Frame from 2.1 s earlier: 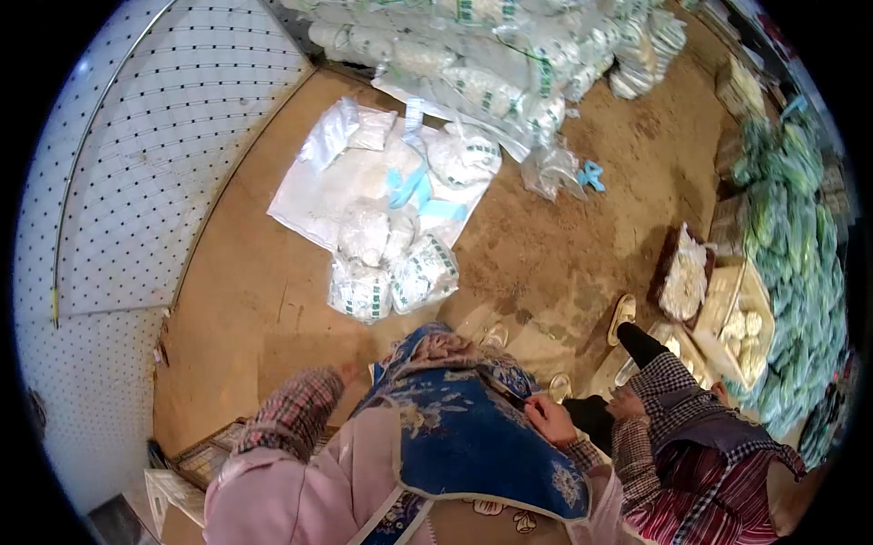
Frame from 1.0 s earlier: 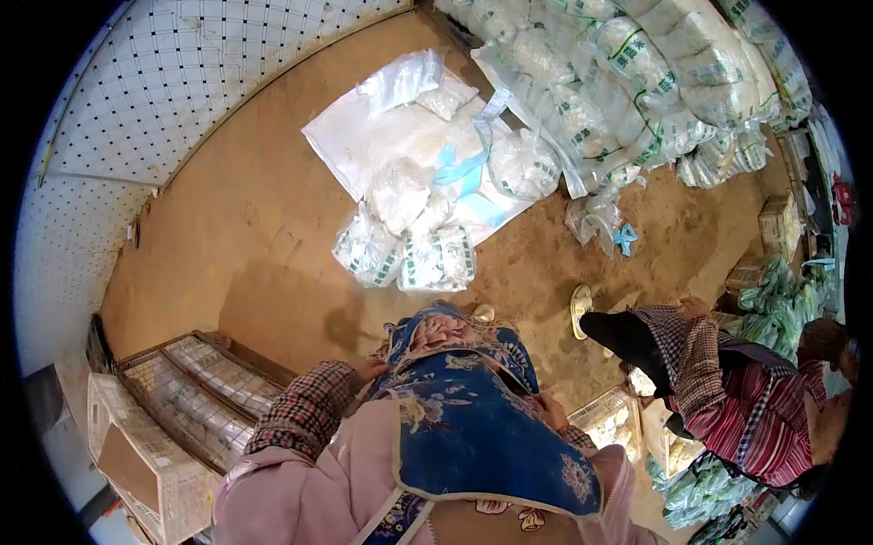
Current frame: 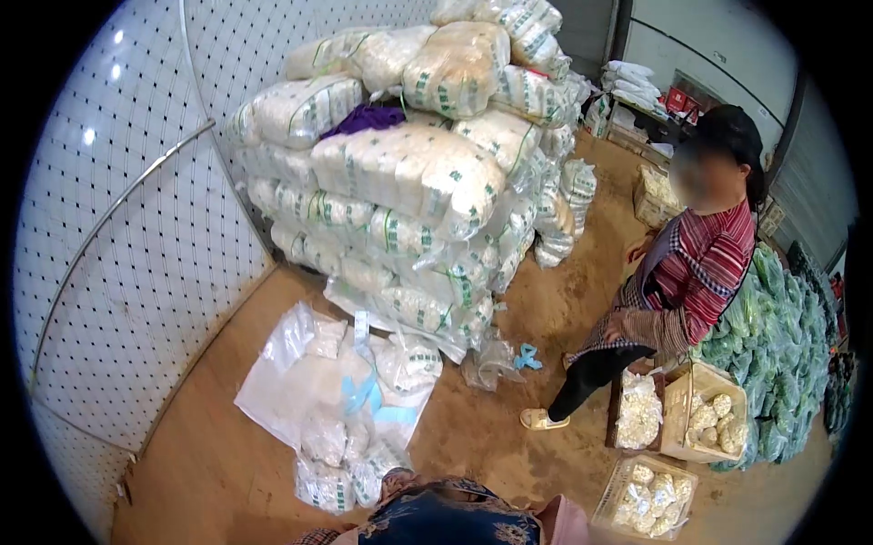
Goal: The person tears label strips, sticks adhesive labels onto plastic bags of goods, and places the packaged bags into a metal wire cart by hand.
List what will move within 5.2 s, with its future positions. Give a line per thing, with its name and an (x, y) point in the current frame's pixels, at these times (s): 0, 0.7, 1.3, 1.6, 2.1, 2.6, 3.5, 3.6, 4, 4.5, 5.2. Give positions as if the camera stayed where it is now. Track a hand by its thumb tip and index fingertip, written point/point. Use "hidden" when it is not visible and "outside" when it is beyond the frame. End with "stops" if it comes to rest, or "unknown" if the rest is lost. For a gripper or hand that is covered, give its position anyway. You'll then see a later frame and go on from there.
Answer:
blue-backed label strip: (364, 391) (364, 391) (364, 391) (364, 391) (366, 407) (449, 378) (353, 207) (348, 251) (369, 354) (373, 353) (341, 347)
left hand: (369, 509)/(366, 507) (354, 487)/(352, 486) (419, 508)/(405, 505) (423, 504)/(399, 499) (411, 490)/(396, 488) (437, 399)/(430, 372) (317, 272)/(312, 256) (342, 317)/(337, 270) (347, 364)/(351, 347) (332, 310)/(374, 303) (333, 306)/(334, 300)
right hand: (513, 502)/(522, 508) (526, 498)/(530, 502) (397, 404)/(396, 395) (366, 409)/(359, 407) (381, 421)/(375, 417) (421, 332)/(419, 319) (370, 217)/(369, 207) (351, 230)/(349, 217) (388, 310)/(388, 303) (374, 358)/(368, 357) (432, 271)/(428, 268)

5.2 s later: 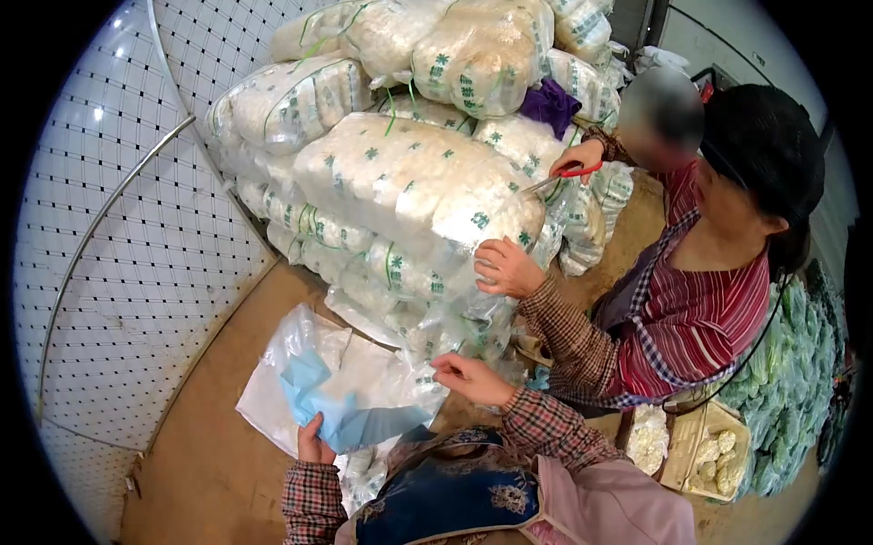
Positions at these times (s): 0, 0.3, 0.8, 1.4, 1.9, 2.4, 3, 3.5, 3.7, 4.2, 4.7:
blue-backed label strip: (337, 409) (309, 430) (303, 430) (242, 303) (239, 330) (352, 382) (381, 429) stops
clear plastic bag of white goods: (334, 447) (334, 447) (334, 447) (334, 447) (334, 447) (334, 447) (325, 455) (324, 468) (315, 493) outside hidden
green-printed bag of white goods: (324, 498) (324, 498) (324, 498) (324, 498) (324, 498) (324, 498) (315, 498) (329, 529) outside outside outside
left hand: (319, 412)/(321, 391) (298, 443)/(301, 424) (278, 444)/(282, 425) (184, 399)/(195, 390) (194, 428)/(198, 431) (335, 433)/(318, 424) (319, 496)/(317, 492) (340, 543)/(344, 544) outside outside outside
right hand: (441, 375)/(437, 364) (427, 429)/(427, 418) (424, 466)/(424, 455) (276, 371)/(279, 365) (323, 366)/(328, 357) (349, 364)/(349, 355) (315, 463)/(308, 455) (322, 475)/(318, 474) (311, 494)/(307, 496) outside unknown

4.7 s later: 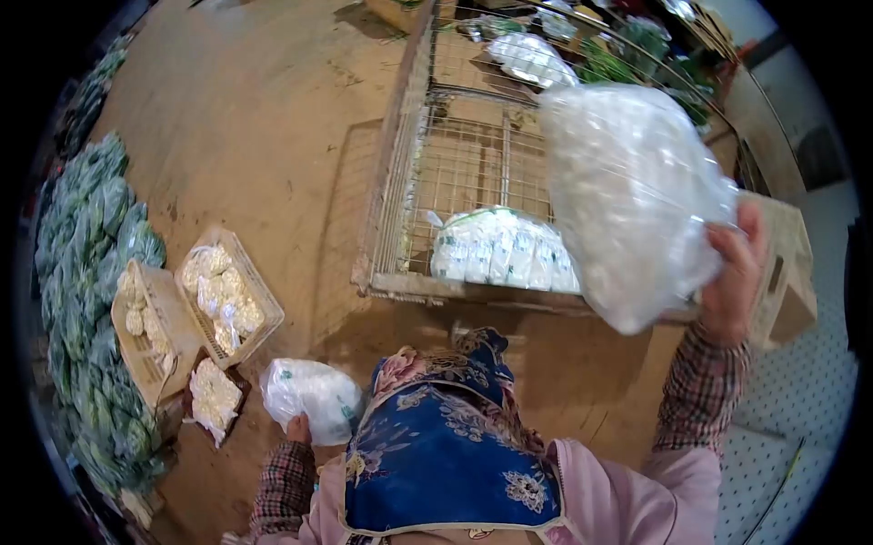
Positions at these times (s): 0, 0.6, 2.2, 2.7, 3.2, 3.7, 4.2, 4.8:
clear plastic bag of white goods: (638, 198) (424, 233) stops
green-printed bag of white goods: (312, 399) (394, 437) (522, 175) (482, 164) (459, 173) hidden hidden hidden
left hand: (303, 409)/(307, 421) (378, 465)/(391, 472) (550, 189)/(542, 191) (422, 276)/(411, 267) (428, 268)/(412, 256) (485, 359)/(471, 355) (565, 449)/(558, 455) (564, 435)/(561, 436)
right hand: (712, 229)/(733, 219) (407, 228)/(409, 228) (518, 216)/(517, 202) (502, 135)/(499, 148) (469, 179)/(469, 183) (463, 200)/(457, 198) (484, 476)/(473, 475) (473, 461)/(471, 462)

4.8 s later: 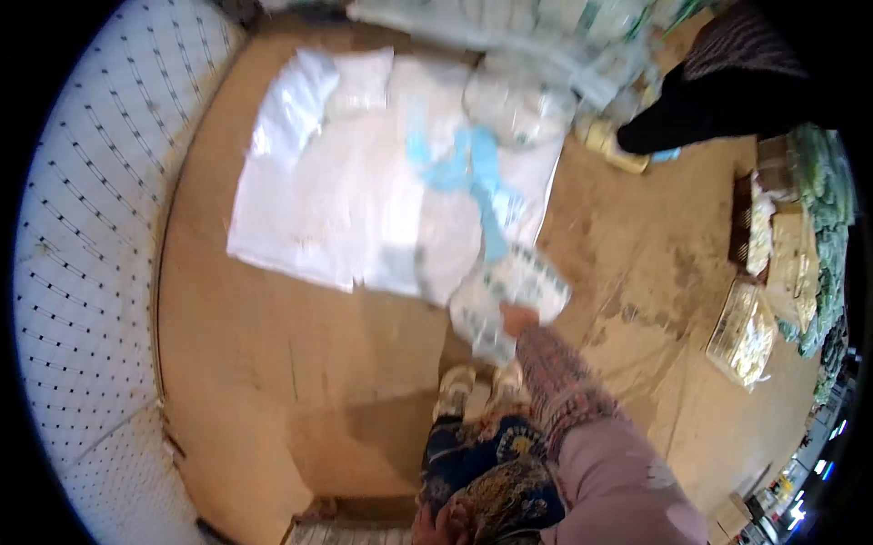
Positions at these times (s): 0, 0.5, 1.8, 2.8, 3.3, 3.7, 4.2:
green-printed bag of white goods: (507, 300) (608, 501) outside outside outside hidden hidden
left hand: (459, 523)/(454, 509) (511, 498)/(506, 475) outside outside outside outside/(358, 543) outside/(434, 540)
right hand: (506, 321)/(501, 306) (620, 534)/(633, 517) outside outside outside outside unknown

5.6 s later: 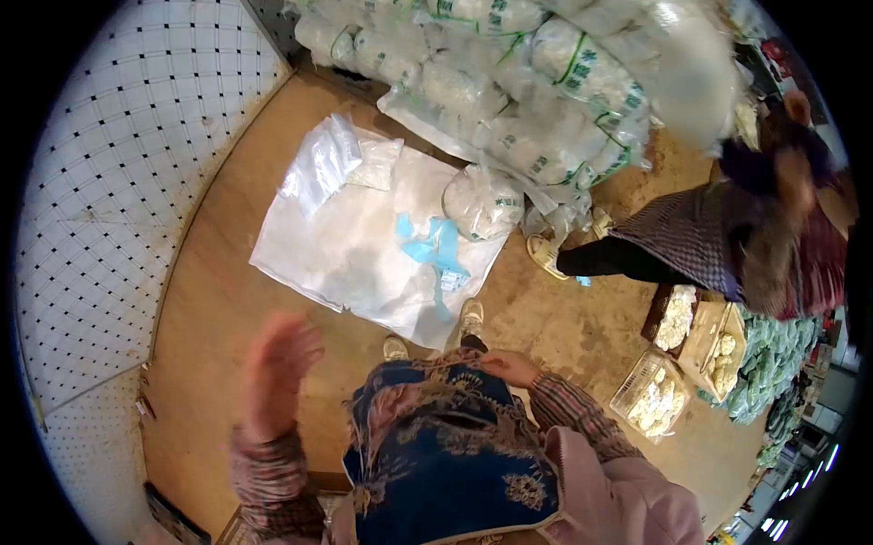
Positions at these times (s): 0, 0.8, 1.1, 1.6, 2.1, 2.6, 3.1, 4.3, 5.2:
blue-backed label strip: (441, 252) (432, 263) (329, 320) (373, 340) (440, 218) (555, 35) outside outside outside
left hand: (262, 383)/(274, 368) (385, 380)/(377, 372) (380, 359)/(372, 347) (358, 329)/(385, 350) (443, 197)/(471, 153) outside outside outside outside
right hand: (486, 361)/(484, 357) (415, 307)/(418, 303) (340, 319)/(339, 301) (442, 337)/(452, 309) (524, 283)/(522, 255) (653, 126)/(638, 118) (579, 50)/(577, 50) outside unknown

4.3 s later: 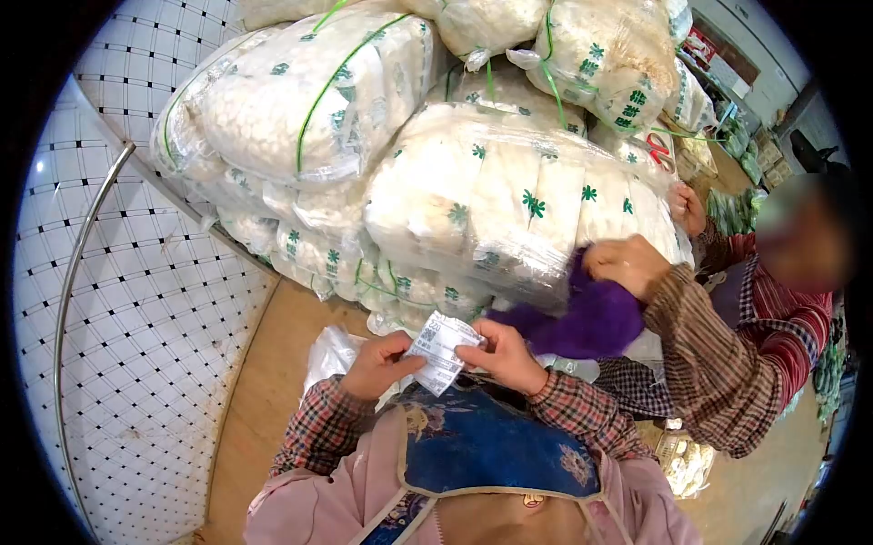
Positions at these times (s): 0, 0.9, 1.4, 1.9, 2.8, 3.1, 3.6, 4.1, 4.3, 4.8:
blue-backed label strip: (439, 358) (399, 261) (352, 259) (377, 258) (384, 225) (379, 234) (348, 271) (357, 274) (371, 263) (380, 260)
white printed adhesive label: (445, 341) (557, 160) (471, 116) (449, 170) stops
white printed adhesive label: hidden (384, 241) hidden hidden (379, 240) (370, 267) (431, 112) (395, 155) (395, 160) (397, 144)
left hand: (421, 359)/(425, 351) (399, 184)/(418, 161) (348, 205)/(359, 197) (385, 214)/(408, 199) (360, 264)/(356, 234) (371, 273)/(382, 269) (358, 190)/(375, 171) (348, 218)/(353, 202) (374, 203)/(391, 173) (352, 251)/(356, 225)
right hand: (460, 347)/(464, 338) (577, 137)/(538, 131) (480, 96)/(476, 113) (467, 172)/(445, 158) (395, 237)/(413, 196) (389, 259)/(393, 236) (443, 104)/(440, 112) (418, 158)/(401, 145) (415, 170)/(393, 148) (421, 181)/(407, 136)

